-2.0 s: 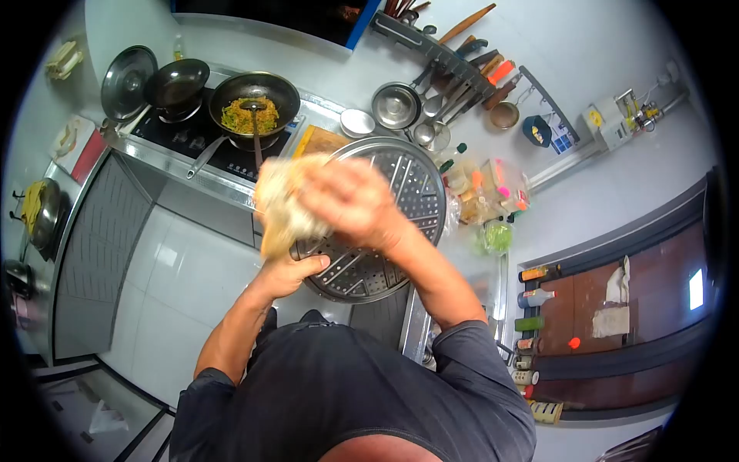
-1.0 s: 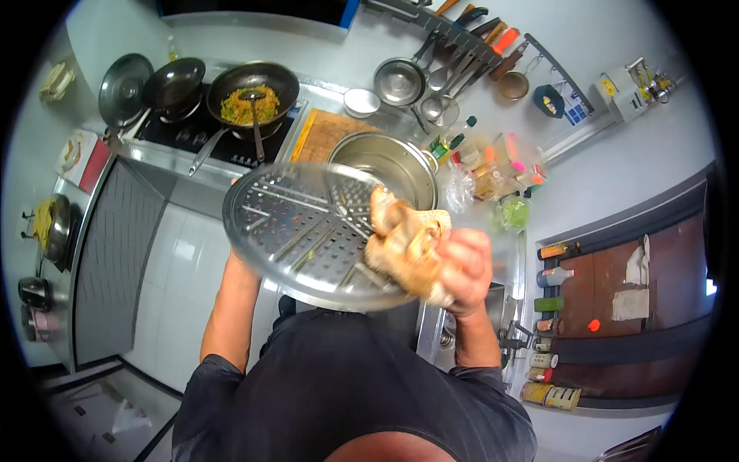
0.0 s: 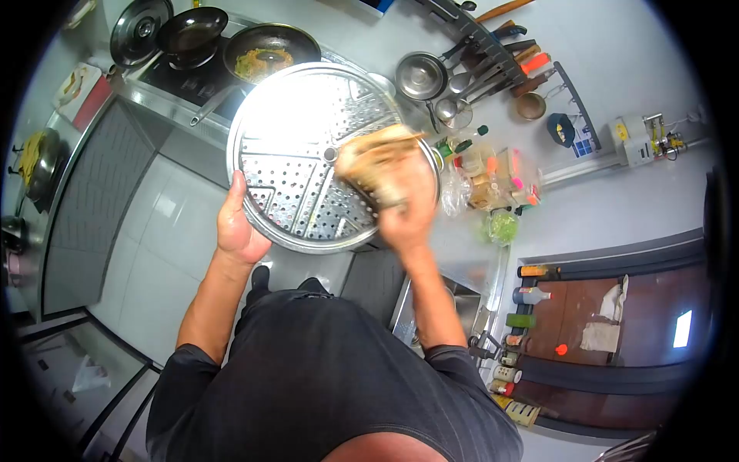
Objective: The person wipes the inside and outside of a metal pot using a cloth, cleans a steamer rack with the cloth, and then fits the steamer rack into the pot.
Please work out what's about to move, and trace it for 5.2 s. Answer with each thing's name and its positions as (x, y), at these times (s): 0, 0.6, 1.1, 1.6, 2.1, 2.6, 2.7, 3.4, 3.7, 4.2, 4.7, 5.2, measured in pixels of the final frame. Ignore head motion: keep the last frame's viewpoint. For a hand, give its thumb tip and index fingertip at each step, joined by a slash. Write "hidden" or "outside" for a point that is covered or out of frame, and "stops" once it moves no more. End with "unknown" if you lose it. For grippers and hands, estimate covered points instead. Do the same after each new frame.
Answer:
round perforated steel steamer rack with straight ribs: (330, 157) (330, 164) (296, 144) (358, 152) (319, 163) (350, 148) (377, 152) (385, 192) (375, 147) (358, 117) (338, 141) (336, 147)
beige and orange cloth: (374, 162) (381, 109) (308, 202) (273, 155) (392, 121) (410, 187) (440, 184) (463, 162) (462, 132) (326, 210) (482, 140) (282, 238)
left hand: (239, 171)/(273, 154) (251, 188)/(283, 172) (208, 171)/(246, 148) (298, 199)/(302, 176) (260, 193)/(271, 180) (290, 202)/(294, 169) (296, 214)/(308, 172) (332, 180)/(335, 161) (283, 135)/(302, 121) (278, 135)/(299, 130) (250, 149)/(265, 136) (254, 153)/(270, 144)
right hand: (396, 194)/(399, 163) (406, 134)/(402, 104) (342, 216)/(334, 202) (309, 182)/(284, 150) (403, 139)/(409, 116) (407, 190)/(418, 175) (438, 191)/(453, 173) (475, 170)/(484, 153) (465, 161)/(491, 136) (332, 243)/(332, 219) (479, 169)/(499, 145) (292, 261)/(279, 244)

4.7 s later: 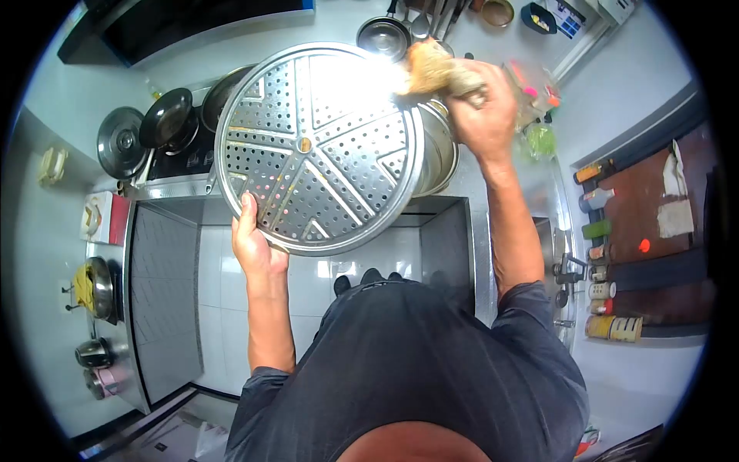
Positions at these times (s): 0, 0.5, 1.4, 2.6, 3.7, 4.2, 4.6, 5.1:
round perforated steel steamer rack with straight ribs: (315, 148) (316, 153) (266, 186) (226, 264) (373, 132) (398, 103) (417, 113) (391, 120)
beige and orange cloth: (436, 73) (316, 252) (387, 219) (314, 96) hidden hidden hidden hidden
left hand: (244, 195)/(253, 178) (252, 195)/(262, 181) (206, 229)/(222, 215) (200, 304)/(202, 289) (313, 151)/(313, 141) (361, 130)/(353, 121) (404, 147)/(412, 137) (340, 143)/(344, 135)
right hand: (452, 101)/(454, 68) (318, 270)/(296, 262) (384, 231)/(360, 218) (297, 104)/(314, 71) (428, 159)/(430, 143) (432, 137)/(431, 117) (466, 124)/(447, 117) (450, 136)/(437, 126)

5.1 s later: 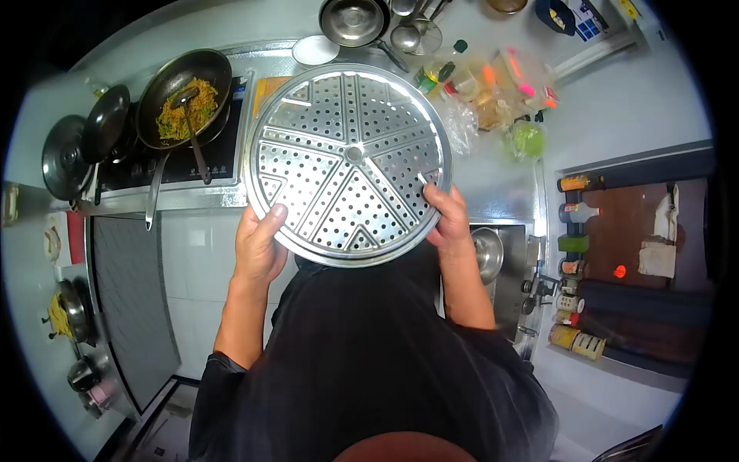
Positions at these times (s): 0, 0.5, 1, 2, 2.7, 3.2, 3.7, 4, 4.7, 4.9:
round perforated steel steamer rack with straight ribs: (349, 163) (321, 161) (339, 172) (352, 167) (355, 171) (414, 201) (455, 218) (465, 218) stops
left hand: (279, 205)/(285, 182) (281, 216)/(286, 197) (303, 215)/(311, 199) (308, 230)/(300, 216) (317, 230)/(311, 208) (302, 141)/(282, 118) (308, 131)/(290, 117) (301, 131)/(289, 120) (296, 127)/(287, 114) (296, 118)/(293, 114)
right hand: (429, 188)/(413, 164) (336, 179)/(338, 161) (353, 178)/(367, 173) (343, 162)/(363, 163) (346, 155)/(367, 159) (427, 181)/(440, 196) (469, 206)/(470, 221) (481, 207)/(479, 220) stops

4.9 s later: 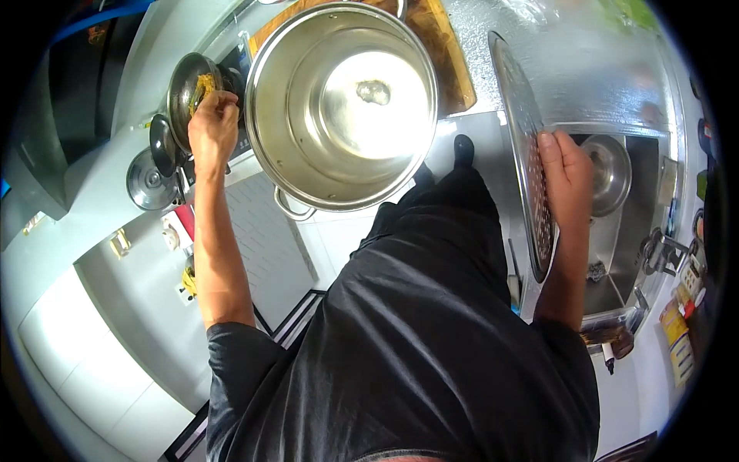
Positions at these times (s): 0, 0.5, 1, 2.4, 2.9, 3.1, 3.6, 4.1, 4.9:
round perforated steel steamer rack with straight ribs: (522, 156) (522, 152) (532, 166) (530, 401) (597, 348) (586, 242) (300, 116) (321, 116) (333, 114)
left hand: (230, 104)/(232, 97) (297, 143)/(310, 136) (279, 132)/(288, 129) (599, 251)/(607, 232) (531, 237)/(515, 255) (363, 239)/(380, 243) (273, 214)/(292, 204) (280, 188)/(296, 195) (284, 180)/(300, 195)
right hand: (542, 133)/(548, 158) (533, 134)/(539, 158) (545, 148)/(545, 172) (512, 409)/(514, 402) (594, 312)/(591, 300) (590, 246)/(581, 224) (284, 96)/(302, 113) (301, 104)/(335, 98) (327, 141)/(351, 109)

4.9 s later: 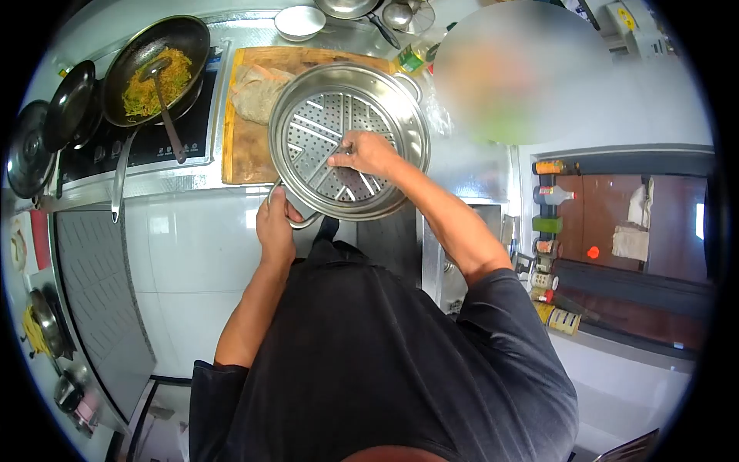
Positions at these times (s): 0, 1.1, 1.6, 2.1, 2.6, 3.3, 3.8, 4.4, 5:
left hand: (276, 189)/(290, 208) (265, 192)/(269, 202) unknown
right hand: (331, 167)/(348, 151) (432, 156)/(441, 153) (404, 168)/(401, 176) (400, 174)/(392, 182) (400, 174)/(387, 184) (399, 176)/(386, 183) (402, 177)/(389, 178) (393, 185)/(382, 181) (392, 189)/(384, 189)

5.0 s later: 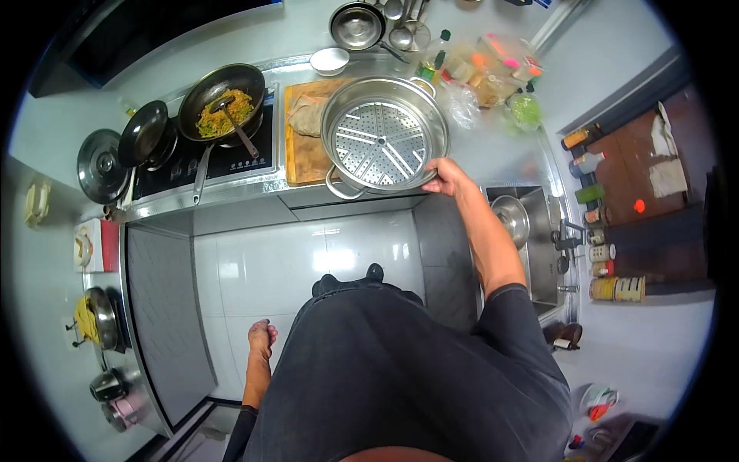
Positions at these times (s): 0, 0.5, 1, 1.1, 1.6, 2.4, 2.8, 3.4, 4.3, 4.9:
round perforated steel steamer rack with V-shaped ribs: hidden (546, 420) (546, 420) (546, 420) (553, 421) (562, 415) (578, 418) (478, 250) (390, 135) (367, 123)
left hand: (266, 320)/(268, 321) (254, 333)/(258, 333) (254, 290)/(256, 293) (261, 282)/(262, 285) (286, 283)/(285, 287) (277, 303)/(279, 307) (286, 274)/(290, 276) (301, 245)/(336, 248) (139, 268)/(175, 210) (261, 221)/(279, 205)
right hand: (425, 165)/(419, 169) (428, 151)/(420, 164) (447, 295)/(442, 295) (454, 324)/(449, 323) (523, 416)/(516, 423) (535, 412)/(529, 414) (539, 414)/(541, 413) (493, 329)/(509, 298) (452, 188)/(441, 171) (433, 165)/(427, 145)

